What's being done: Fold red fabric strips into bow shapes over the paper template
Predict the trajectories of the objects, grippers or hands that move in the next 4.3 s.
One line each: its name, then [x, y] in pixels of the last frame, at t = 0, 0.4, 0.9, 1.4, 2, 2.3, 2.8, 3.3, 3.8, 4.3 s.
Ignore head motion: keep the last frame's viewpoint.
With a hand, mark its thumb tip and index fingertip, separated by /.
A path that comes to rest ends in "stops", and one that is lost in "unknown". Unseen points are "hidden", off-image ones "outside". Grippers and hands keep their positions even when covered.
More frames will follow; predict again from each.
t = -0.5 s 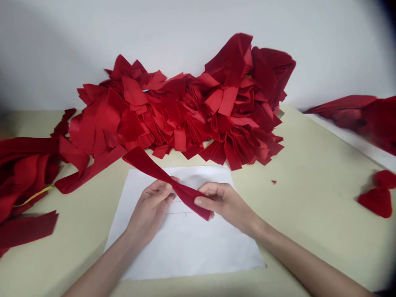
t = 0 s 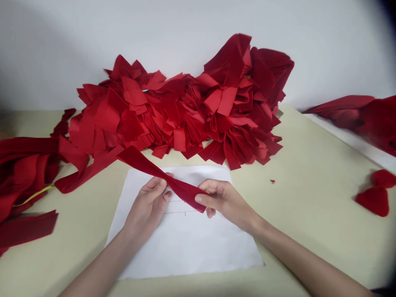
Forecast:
red fabric strip: [166, 178] [166, 178] [173, 196] [178, 204] [165, 177] [165, 183] [167, 192] [171, 189] [192, 200] [191, 202]
left hand: [168, 177]/[170, 177] [168, 178]/[171, 177] [173, 193]/[176, 195] [179, 201]/[173, 211] [164, 176]/[167, 177] [163, 180]/[167, 176] [166, 189]/[169, 187] [171, 188]/[171, 189] [192, 203]/[191, 208] [192, 205]/[190, 208]
right hand: [194, 195]/[197, 198] [194, 196]/[198, 201] [201, 181]/[196, 199] [197, 188]/[196, 202] [196, 195]/[196, 202] [195, 196]/[196, 203] [194, 200]/[195, 205] [196, 199]/[196, 206] [196, 202]/[195, 202] [194, 203]/[192, 204]

